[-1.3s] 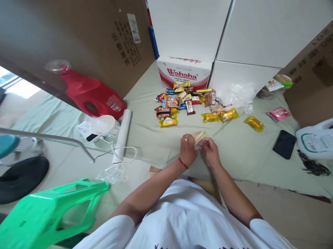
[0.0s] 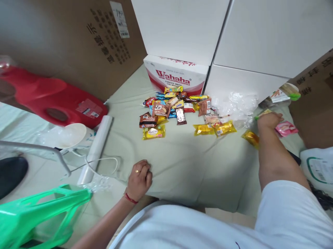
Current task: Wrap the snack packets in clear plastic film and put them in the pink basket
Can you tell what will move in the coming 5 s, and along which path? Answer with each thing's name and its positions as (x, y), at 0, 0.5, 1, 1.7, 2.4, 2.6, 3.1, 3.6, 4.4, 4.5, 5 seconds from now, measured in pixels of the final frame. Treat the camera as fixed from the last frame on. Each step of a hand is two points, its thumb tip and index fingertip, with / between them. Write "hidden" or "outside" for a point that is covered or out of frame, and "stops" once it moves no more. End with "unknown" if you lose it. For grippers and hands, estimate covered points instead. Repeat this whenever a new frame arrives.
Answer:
green and yellow snack packet in clear film: (272, 124) (265, 120) stops
sheet of clear plastic film: hidden (219, 104) (209, 149) (184, 171) (171, 166) (174, 168) (181, 165) (180, 170) (181, 161) (180, 163) (174, 163)
left hand: (148, 171)/(152, 169) (149, 172)/(153, 170) (154, 169)/(156, 168) (175, 171)/(175, 169) (169, 172)/(168, 172) (168, 175)/(167, 173) (160, 162)/(159, 164) (182, 173)/(179, 175) (169, 176)/(164, 174) (165, 175)/(161, 173) (165, 175)/(163, 174)

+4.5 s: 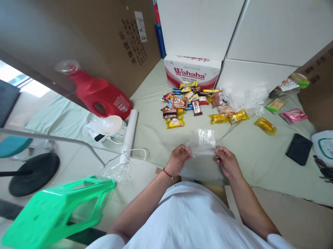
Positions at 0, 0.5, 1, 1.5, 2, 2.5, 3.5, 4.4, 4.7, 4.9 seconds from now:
sheet of clear plastic film: (202, 143) (198, 143) (200, 150) (204, 147) (200, 150) (199, 148) (200, 150) (204, 147) (202, 155) (201, 153)
left hand: (193, 152)/(187, 152) (193, 151)/(189, 153) (187, 149)/(185, 151) (181, 145)/(178, 148) (186, 146)/(185, 151) (177, 141)/(177, 147) (181, 143)/(174, 144) (208, 176)/(212, 168) (183, 187)/(190, 187) (173, 168)/(177, 172)
right hand: (214, 150)/(215, 151) (197, 158)/(193, 155) (219, 149)/(219, 149) (232, 153)/(233, 152) (212, 152)/(212, 144) (216, 142)/(217, 143) (217, 145)/(219, 134) (235, 141)/(236, 143) (236, 152)/(235, 154) (242, 154)/(242, 155)

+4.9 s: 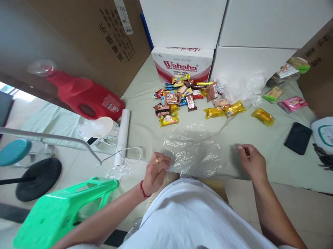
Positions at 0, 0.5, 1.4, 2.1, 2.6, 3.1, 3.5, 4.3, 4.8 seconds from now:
sheet of clear plastic film: (195, 150) (199, 149) (201, 149) (193, 155) (190, 156) (197, 151) (198, 152) (199, 152) (198, 148)
dark brown snack packet: (190, 103) (190, 103) (191, 116) (196, 143) stops
dark brown snack packet: (162, 110) (162, 110) (162, 110) (159, 111) (158, 108) (188, 104) (191, 140) (195, 140) (197, 141)
left hand: (167, 167)/(172, 171) (184, 142)/(185, 132) (183, 137)/(183, 126) (183, 137)/(183, 127) (183, 137)/(183, 127) (183, 137)/(183, 126) (181, 135)/(183, 126) (182, 136)/(183, 126) (172, 136)/(174, 128)
right hand: (239, 147)/(239, 148) (215, 129)/(213, 130) (190, 119)/(189, 116) (159, 115)/(157, 107) (156, 108)/(159, 106) (188, 99)/(184, 96) (192, 138)/(190, 134) (198, 146)/(193, 136) (212, 169)/(211, 147)

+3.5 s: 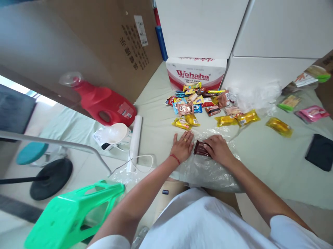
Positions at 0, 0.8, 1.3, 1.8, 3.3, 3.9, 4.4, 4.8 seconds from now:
sheet of clear plastic film: (211, 162) (212, 162) (212, 158) (217, 154) (209, 146) (211, 146) (202, 146) (196, 146)
dark brown snack packet: (203, 148) (207, 149) (211, 150) (211, 150) (211, 150) (210, 148) (203, 148) (200, 146)
left hand: (193, 143)/(195, 133) (193, 144)/(194, 133) (184, 144)/(186, 135) (189, 155)/(193, 147) (185, 147)/(185, 155) (198, 155)/(206, 148) (194, 149)/(200, 144) (180, 137)/(184, 137)
right hand: (204, 147)/(202, 143) (211, 155)/(206, 144) (228, 182)/(227, 158) (232, 166)/(225, 167) (219, 140)/(218, 142) (203, 135)/(203, 133) (205, 147)/(198, 147) (202, 156)/(197, 151)

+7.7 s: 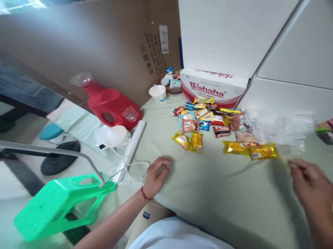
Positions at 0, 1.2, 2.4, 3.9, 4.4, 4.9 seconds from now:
white paper cup with teal print: (158, 94) (200, 172) (203, 186) hidden hidden hidden
crumpled wad of clear plastic film: (157, 91) (201, 166) (275, 112) stops
pink plastic basket: (173, 88) (173, 88) (173, 88) (173, 88) (172, 85) (162, 106)
bunch of assorted blue and white snack packets: (171, 79) (171, 79) (171, 79) (171, 79) (171, 78) (162, 100)
left hand: (167, 164)/(170, 165) (188, 188)/(194, 188) (188, 192)/(197, 196) (163, 120)/(165, 118) (181, 96)/(181, 87) (163, 117)/(162, 118)

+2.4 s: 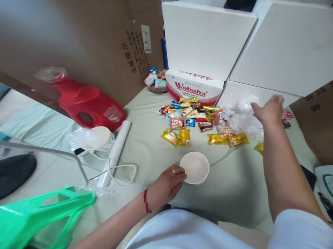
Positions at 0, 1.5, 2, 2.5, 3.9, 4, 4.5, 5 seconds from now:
white paper cup with teal print: (194, 168) hidden hidden hidden (330, 127) stops
pink plastic basket: (157, 86) (157, 86) (157, 85) (149, 104) (237, 158) (251, 180) (306, 145) (304, 138)
bunch of assorted blue and white snack packets: (156, 78) (156, 78) (156, 78) (148, 98) (196, 124) stops
left hand: (182, 179)/(189, 181) (151, 118)/(153, 116) (166, 95)/(166, 87) (150, 115)/(149, 117) (206, 161)/(211, 160) (215, 171)/(223, 171) (182, 176)/(184, 176) (168, 181)/(175, 172)
right hand: (250, 103)/(265, 100) (240, 173)/(236, 170) unknown

